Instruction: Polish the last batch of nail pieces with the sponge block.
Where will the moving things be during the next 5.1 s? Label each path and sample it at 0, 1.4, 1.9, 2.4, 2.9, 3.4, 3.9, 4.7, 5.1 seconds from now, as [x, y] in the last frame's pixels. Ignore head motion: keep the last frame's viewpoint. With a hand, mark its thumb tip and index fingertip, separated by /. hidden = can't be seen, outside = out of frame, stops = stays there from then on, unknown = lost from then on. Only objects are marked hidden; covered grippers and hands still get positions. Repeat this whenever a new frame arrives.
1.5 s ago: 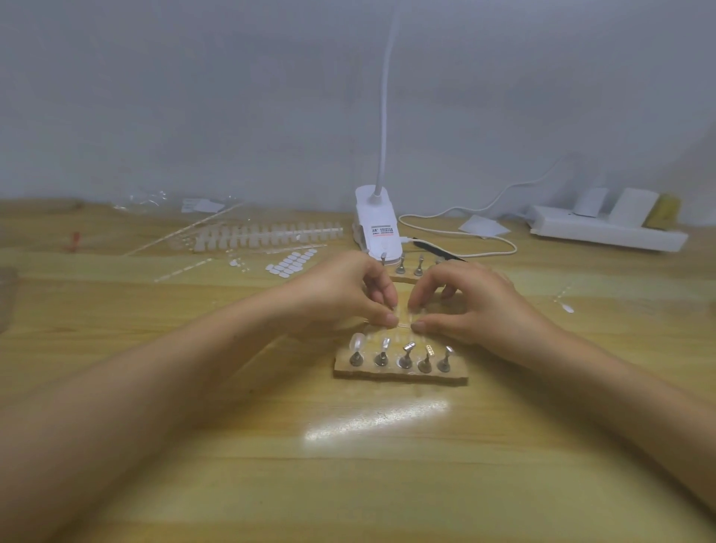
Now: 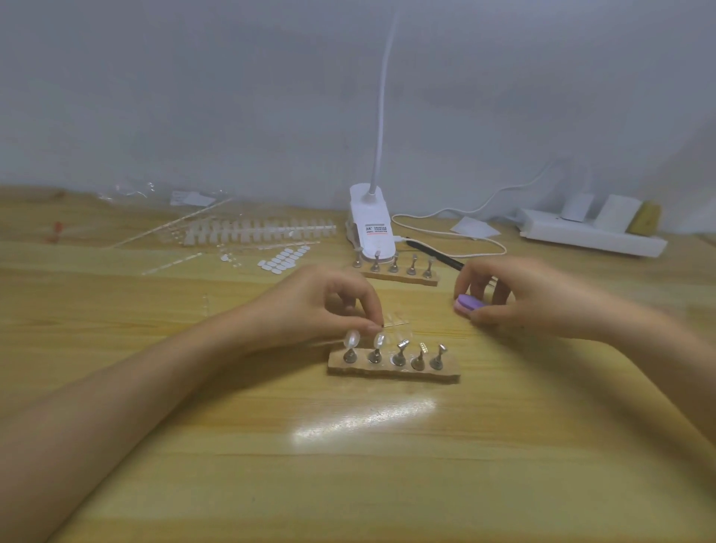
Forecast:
purple and pink sponge block: [470, 302] [398, 304] [391, 305] [394, 301] [396, 298] [400, 295] [405, 291] [411, 284] [404, 293]
clear nail piece: [383, 326] [393, 281] stops
left hand: [381, 329]/[383, 328] [392, 282]/[386, 283] [390, 284]/[385, 283] [391, 287]/[387, 287] stops
right hand: [458, 310]/[458, 300] [394, 297]/[409, 294] [396, 299]/[407, 294] [396, 297]/[406, 292] [400, 293]/[412, 288] [399, 291]/[412, 287] [405, 290]/[415, 286] [411, 286]/[419, 283] [404, 285]/[409, 285]

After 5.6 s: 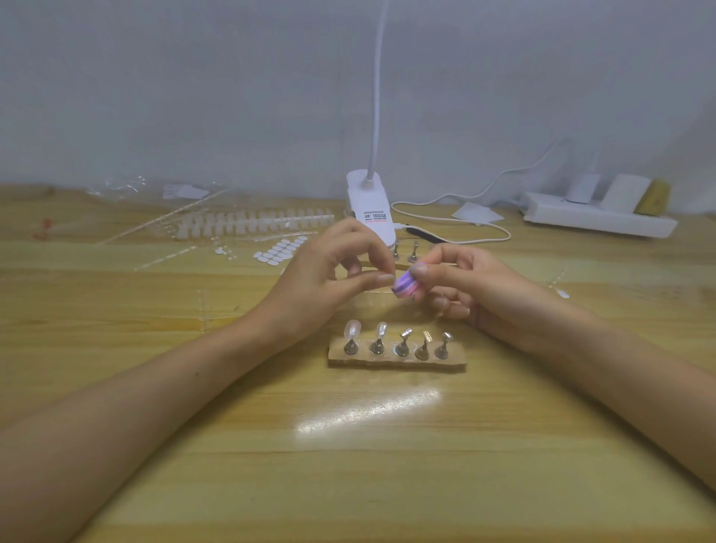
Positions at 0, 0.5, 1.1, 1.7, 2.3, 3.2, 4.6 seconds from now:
purple and pink sponge block: [408, 281] [410, 272] [395, 303] [409, 270] [407, 275] [440, 294] [440, 294]
clear nail piece: [395, 274] [394, 273] [394, 275] [395, 277] [394, 278] [418, 212] [403, 332]
left hand: [395, 279]/[390, 279] [391, 278]/[388, 278] [389, 279]/[387, 279] [391, 279]/[387, 279] [397, 283]/[392, 282] [428, 208]/[440, 229] [418, 340]/[406, 290]
right hand: [410, 273]/[414, 273] [413, 267]/[420, 267] [398, 282]/[409, 280] [408, 269]/[424, 266] [410, 267]/[423, 266] [417, 219]/[433, 201] [394, 347]/[404, 332]

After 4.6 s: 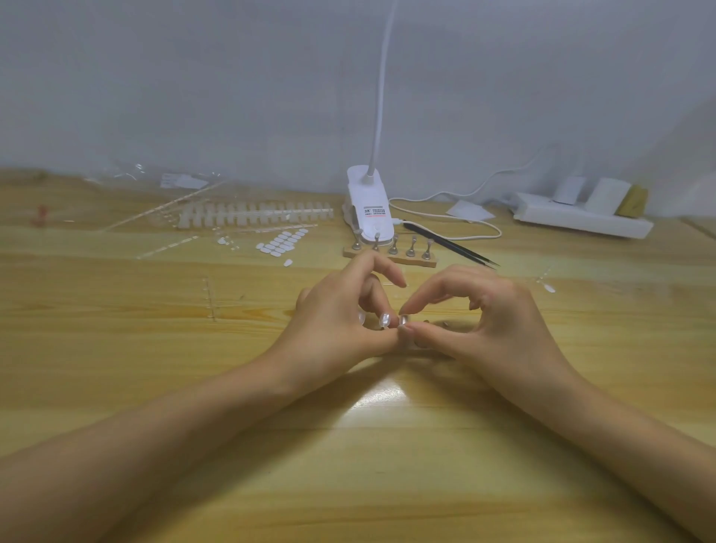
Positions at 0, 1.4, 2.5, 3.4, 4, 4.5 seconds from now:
purple and pink sponge block: [441, 285] [441, 285] [441, 285] [441, 285] [418, 277] [404, 284]
clear nail piece: hidden [383, 261] [392, 280] [395, 270] [398, 263] [397, 275]
left hand: [419, 329]/[409, 282] [382, 282]/[378, 265] [391, 288]/[386, 274] [386, 297]/[384, 301] [397, 264]/[398, 246] [395, 275]/[402, 250]
right hand: [398, 334]/[407, 320] [387, 259]/[394, 258] [391, 292]/[393, 288] [435, 269]/[437, 265] [409, 282]/[406, 275] [402, 287]/[404, 254]

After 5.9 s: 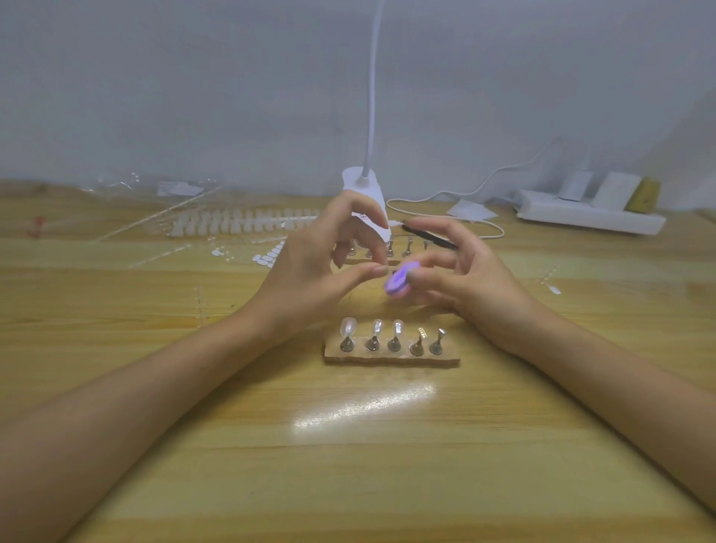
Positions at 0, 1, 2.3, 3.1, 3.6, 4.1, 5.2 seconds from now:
purple and pink sponge block: [401, 279] [397, 287] [408, 276] [422, 264] [416, 262] [409, 270] [408, 268]
left hand: [390, 268]/[381, 229] [394, 272]/[383, 236] [403, 278]/[385, 246] [400, 275]/[386, 246] [398, 267]/[380, 238] stops
right hand: [404, 274]/[402, 222] [402, 272]/[402, 216] [413, 261]/[412, 213] [421, 251]/[427, 209] [419, 251]/[423, 206] [412, 256]/[416, 207] [413, 260]/[410, 219]

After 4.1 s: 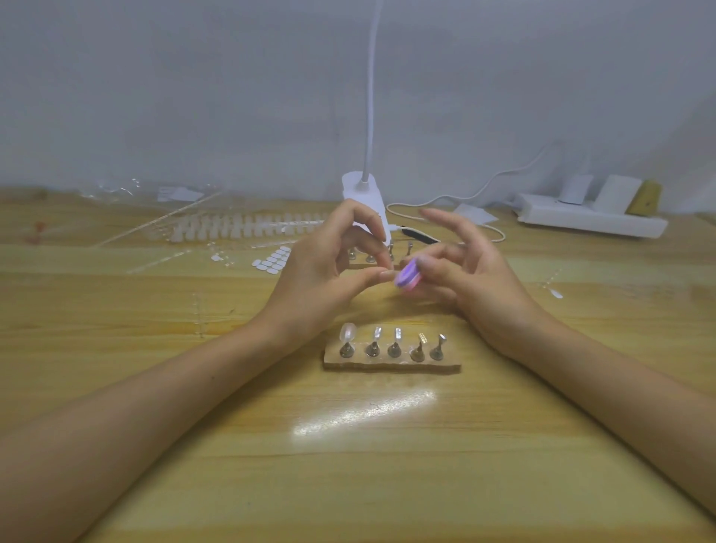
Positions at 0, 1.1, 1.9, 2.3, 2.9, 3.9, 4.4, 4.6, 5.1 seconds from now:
purple and pink sponge block: [408, 274] [408, 273] [423, 260] [413, 285] stops
clear nail piece: [395, 272] [391, 274] [392, 273] [387, 257] [431, 309] [420, 341] stops
left hand: [392, 271]/[377, 240] [393, 272]/[376, 243] [394, 274]/[380, 243] [388, 262]/[377, 217] [453, 330]/[428, 215] [443, 343]/[441, 241] [432, 342]/[444, 228] [429, 341]/[453, 232] [439, 350]/[460, 229]
right hand: [412, 261]/[416, 211] [413, 264]/[410, 224] [432, 248]/[437, 214] [404, 280]/[394, 247] [434, 319]/[432, 301] [418, 355]/[421, 341] [413, 332]/[417, 312] [435, 276]/[432, 273] [433, 334]/[436, 323]

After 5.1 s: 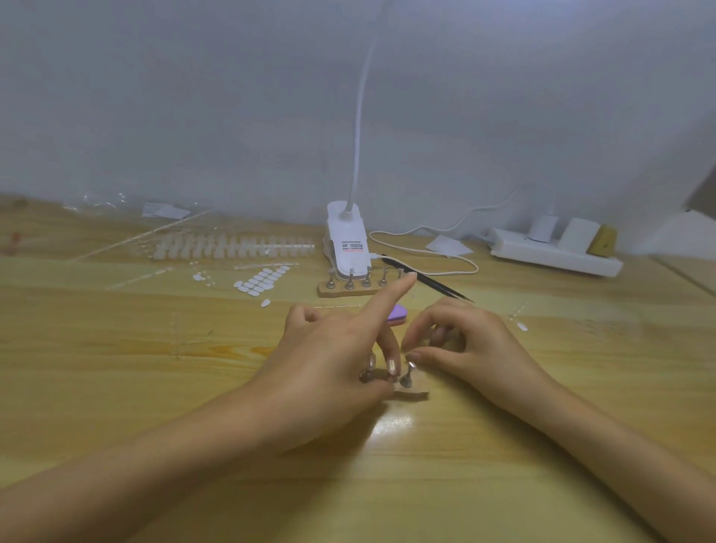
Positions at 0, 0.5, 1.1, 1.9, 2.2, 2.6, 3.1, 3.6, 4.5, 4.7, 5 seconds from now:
purple and pink sponge block: [393, 315] [393, 315] [388, 318] [375, 308] [378, 313] [384, 297] [367, 323] [369, 310] [377, 306] [368, 314] [383, 295]
clear nail piece: [405, 353] [399, 270] [361, 290] [370, 294] stops
left hand: [410, 378]/[432, 266] [401, 290]/[403, 283] [365, 288]/[357, 288] [365, 298]/[362, 303] [371, 301]/[366, 305] [370, 294]/[367, 296] stops
right hand: [406, 362]/[409, 351] [396, 279]/[405, 279] [394, 324]/[391, 309] [378, 313]/[374, 298] [383, 304]/[372, 298] [390, 296]/[380, 288] [380, 307]/[370, 298] [385, 300]/[371, 294] [388, 294]/[373, 292] [382, 304]/[369, 297] [394, 291]/[381, 284]

